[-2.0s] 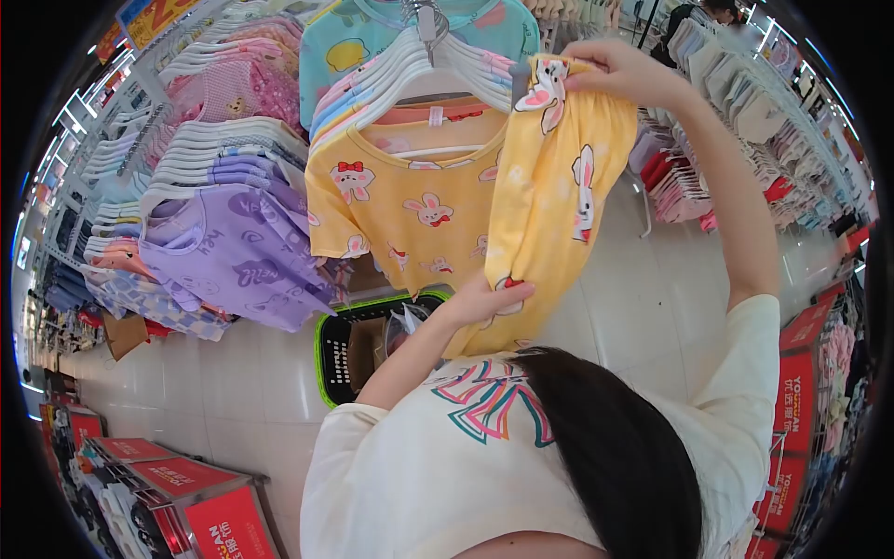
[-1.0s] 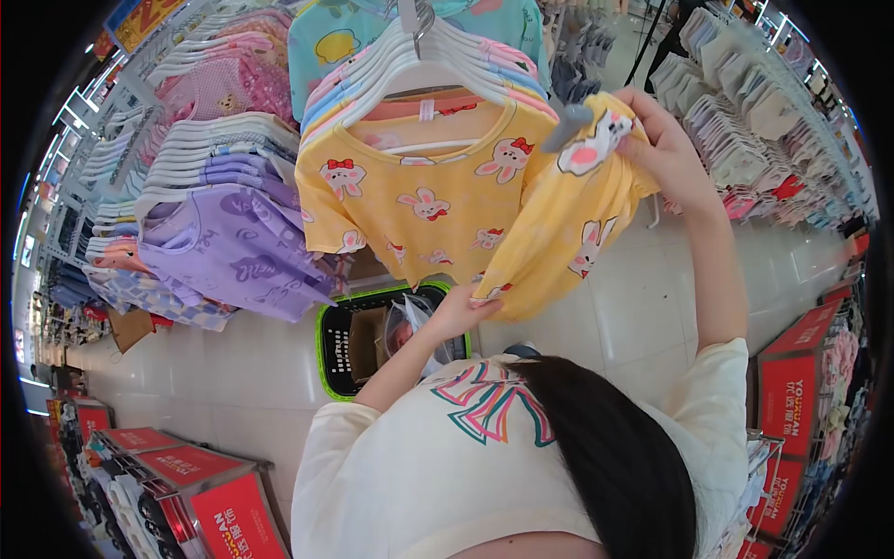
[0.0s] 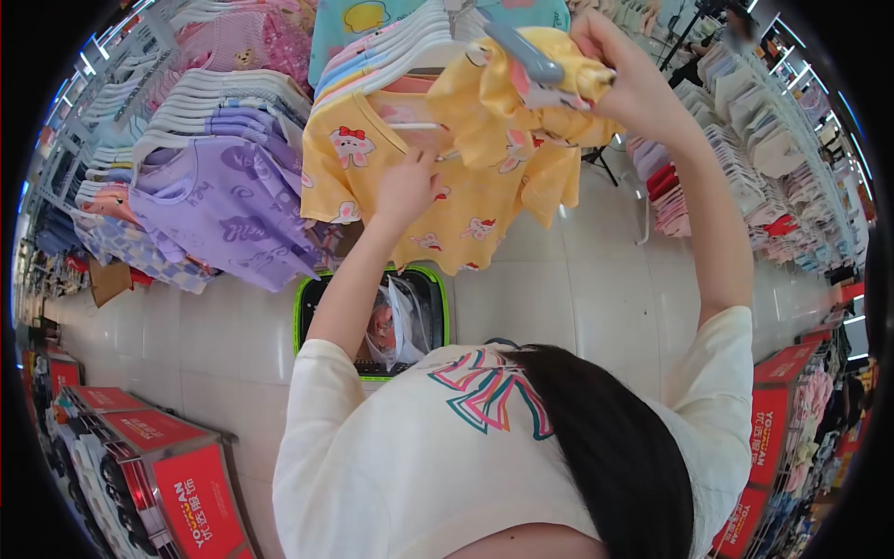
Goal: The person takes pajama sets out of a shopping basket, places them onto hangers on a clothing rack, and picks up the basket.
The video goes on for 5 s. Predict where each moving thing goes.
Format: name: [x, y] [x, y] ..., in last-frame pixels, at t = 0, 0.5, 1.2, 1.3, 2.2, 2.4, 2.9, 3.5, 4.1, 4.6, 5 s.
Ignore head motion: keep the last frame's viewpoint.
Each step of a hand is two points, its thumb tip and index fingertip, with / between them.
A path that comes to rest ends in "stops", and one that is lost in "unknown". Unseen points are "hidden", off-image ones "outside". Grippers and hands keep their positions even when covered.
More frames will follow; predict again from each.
yellow bunny-print pajama pants: [528, 95] [432, 160] [460, 116] [459, 103] [435, 123] [451, 139] [464, 178] [462, 160] [453, 154] [449, 140] [449, 140]
yellow bunny-print pajama top: [444, 196] [457, 220] [458, 229] [458, 226] [435, 206] [435, 213] [441, 242] [430, 231] [439, 216] [450, 204] [450, 204]
left hand: [434, 176]/[431, 155] [453, 204]/[454, 195] [454, 209]/[443, 201] [449, 189]/[436, 173] [415, 134]/[412, 129] [432, 147]/[422, 141] [460, 167]/[447, 161] [435, 157]/[414, 160] [434, 156]/[425, 145] [357, 234]/[356, 220] [424, 406]/[422, 403]
right hand: [581, 69]/[576, 46] [449, 169]/[416, 142] [436, 63]/[419, 47] [438, 54]/[419, 37] [450, 128]/[435, 114] [467, 129]/[448, 120] [432, 166]/[422, 161] [504, 155]/[501, 146] [463, 140]/[459, 132] [437, 214]/[425, 207] [383, 339]/[390, 336]

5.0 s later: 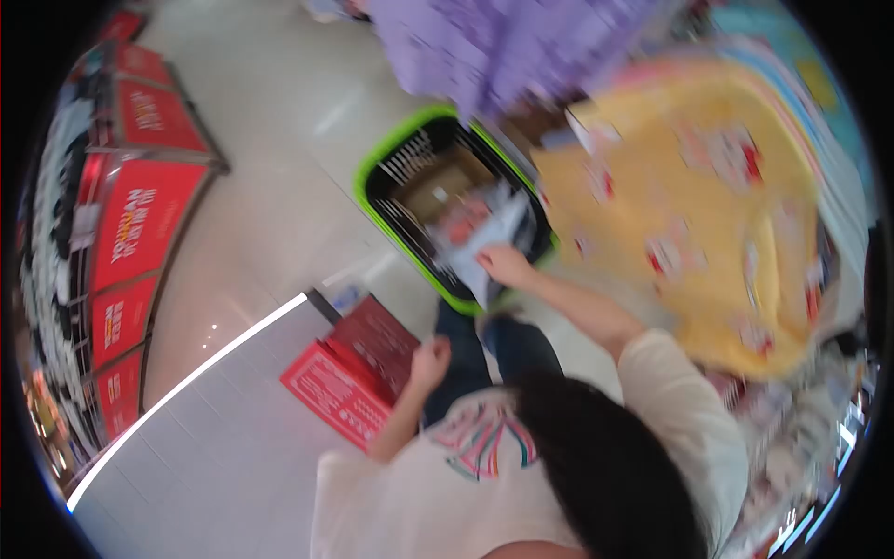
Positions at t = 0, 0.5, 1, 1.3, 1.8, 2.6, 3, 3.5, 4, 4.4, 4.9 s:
coral pink printed pajama pants: hidden hidden hidden hidden [470, 227] [471, 228] [512, 236] [513, 210] [424, 309] [417, 300] [440, 325]
left hand: [446, 350]/[445, 342] [423, 245]/[397, 247] [421, 249]/[398, 247] [419, 250]/[398, 246] [417, 253]/[395, 250] [453, 232]/[443, 216] [447, 214]/[440, 220] [400, 206]/[417, 200] [424, 226]/[443, 216] [443, 276]/[448, 266] [457, 318]/[452, 315]
right hand: [478, 260]/[483, 261] [494, 222]/[493, 220] [503, 217]/[499, 212] [502, 215]/[496, 209] [469, 220]/[461, 212] [465, 221]/[465, 219] [528, 230]/[517, 224] [623, 266]/[587, 237] [456, 268]/[426, 277] [488, 222]/[490, 226] [469, 208]/[472, 199]

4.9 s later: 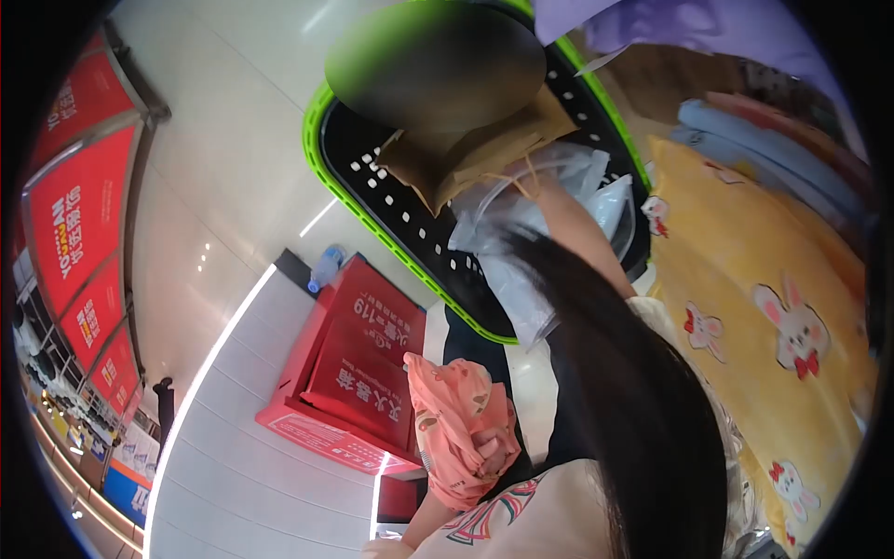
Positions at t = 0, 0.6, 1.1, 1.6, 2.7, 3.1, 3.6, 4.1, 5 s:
coral pink printed pajama pants: [461, 426] [457, 483] outside outside outside outside outside outside outside
coral pink printed pajama top: [534, 214] [524, 219] outside outside outside outside outside outside outside
left hand: [489, 424]/[480, 399] [491, 488]/[473, 453] outside unknown
right hand: [508, 159]/[513, 143] [550, 245]/[542, 230] outside outside outside outside outside unknown

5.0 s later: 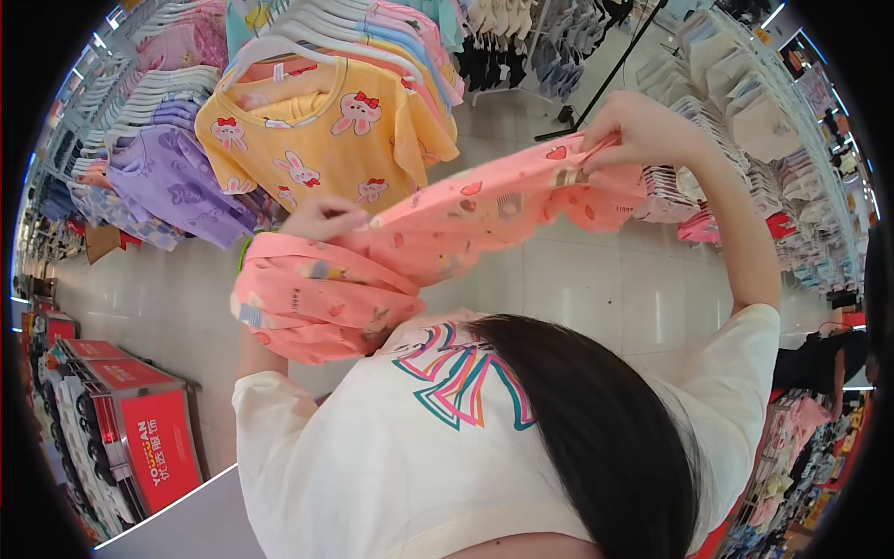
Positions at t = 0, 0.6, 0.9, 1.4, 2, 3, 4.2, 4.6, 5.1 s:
coral pink printed pajama pants: [321, 300] [382, 253] [398, 264] [379, 239] [279, 185] [304, 210] [142, 236] [171, 318] [187, 317]
coral pink printed pajama top: [489, 207] [553, 139] [554, 141] [550, 117] [479, 140] [474, 100] [252, 163] [265, 209] [284, 191]
left hand: [363, 225]/[364, 232] [528, 191]/[537, 154] [538, 193]/[531, 149] [524, 149]/[521, 127] [340, 41]/[356, 41] [379, 24]/[392, 22] unknown
right hand: [605, 165]/[606, 154] [574, 6]/[545, 3] outside outside [622, 111]/[639, 106] outside [389, 261]/[383, 248] [438, 204]/[436, 198] [447, 145]/[446, 133]

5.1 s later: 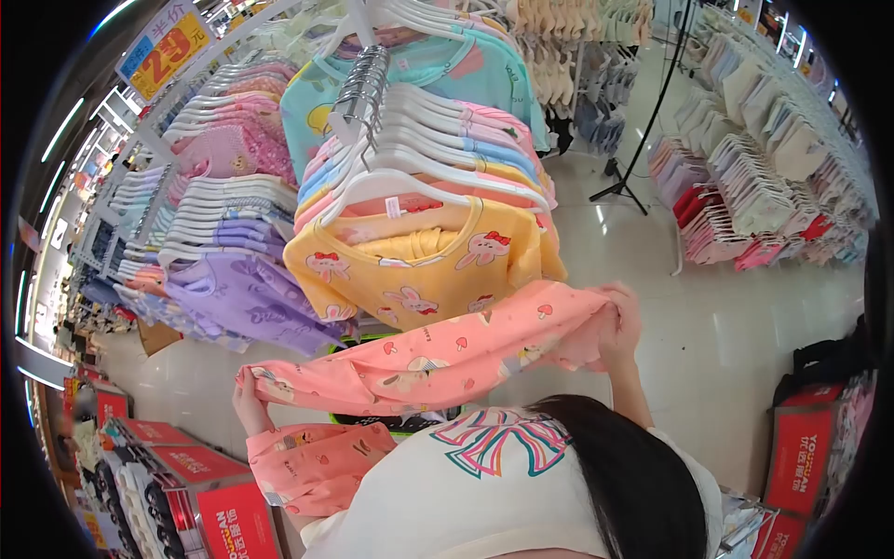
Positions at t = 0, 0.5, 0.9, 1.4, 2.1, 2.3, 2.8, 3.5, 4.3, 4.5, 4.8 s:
coral pink printed pajama pants: [321, 465] [333, 404] [340, 404] [321, 425] [319, 490] [339, 496] [397, 486] [485, 490] [460, 487] [429, 494] [379, 507]
coral pink printed pajama top: [447, 356] [454, 367] [453, 372] [396, 377] [361, 414] [375, 416] [406, 394] [528, 375] [472, 391] [426, 402] [390, 428]
white hanger with metal hook: hidden hidden hidden hidden [396, 152] [413, 150] [605, 155] [523, 329] [449, 346] [395, 355] [347, 404]
left hand: [243, 369]/[246, 362] [450, 366]/[451, 309] [446, 359]/[462, 325] [403, 359]/[406, 336] [326, 402]/[339, 392] [337, 403]/[337, 383] [371, 377]/[363, 352] [499, 347]/[496, 327] [447, 358]/[425, 363] [386, 371]/[371, 374] [333, 421]/[325, 420]
right hand: [609, 299]/[608, 288] [434, 345]/[425, 332] [445, 358]/[429, 331] [400, 367]/[389, 343] [429, 174]/[430, 158] [444, 157]/[445, 141] [681, 183]/[689, 170] [566, 311]/[557, 297] [544, 346]/[497, 346] [475, 403]/[460, 407] [435, 398]/[421, 400]

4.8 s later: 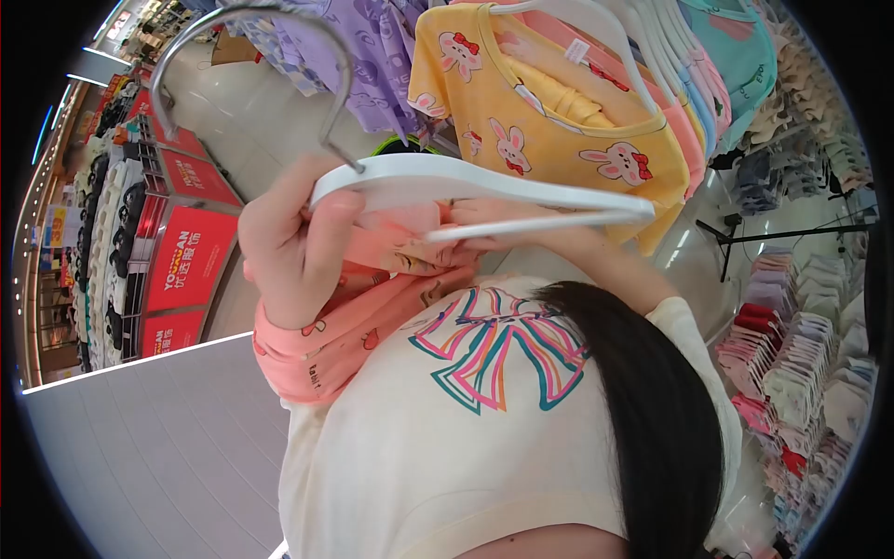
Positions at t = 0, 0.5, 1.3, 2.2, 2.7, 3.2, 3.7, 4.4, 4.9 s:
coral pink printed pajama pants: [328, 335] [282, 301] [262, 263] [259, 211] [268, 226] [266, 221] [254, 222] [269, 214] [340, 144]
coral pink printed pajama top: [405, 245] [401, 188] [390, 143] [456, 155] [470, 210] [440, 222] [444, 213] [443, 205] [496, 148]
white hanger with metal hook: [391, 179] [293, 165] [251, 148] [305, 85] [393, 96] [460, 103] [385, 57] [589, 87] [598, 13]
left hand: [356, 187]/[347, 180] [252, 176]/[267, 183] [198, 168]/[218, 143] [245, 89]/[276, 82] [360, 94]/[361, 92] [417, 91]/[420, 63] [343, 46]/[355, 29] [360, 101]/[376, 85] [471, 18]/[480, 11]
right hand: [465, 249]/[451, 240] [557, 161]/[561, 150] [655, 138]/[645, 124] [720, 263]/[746, 255] [646, 232]/[670, 220] [537, 239]/[510, 213] [647, 286]/[673, 235] [646, 200]/[660, 171] [646, 90]/[661, 82]

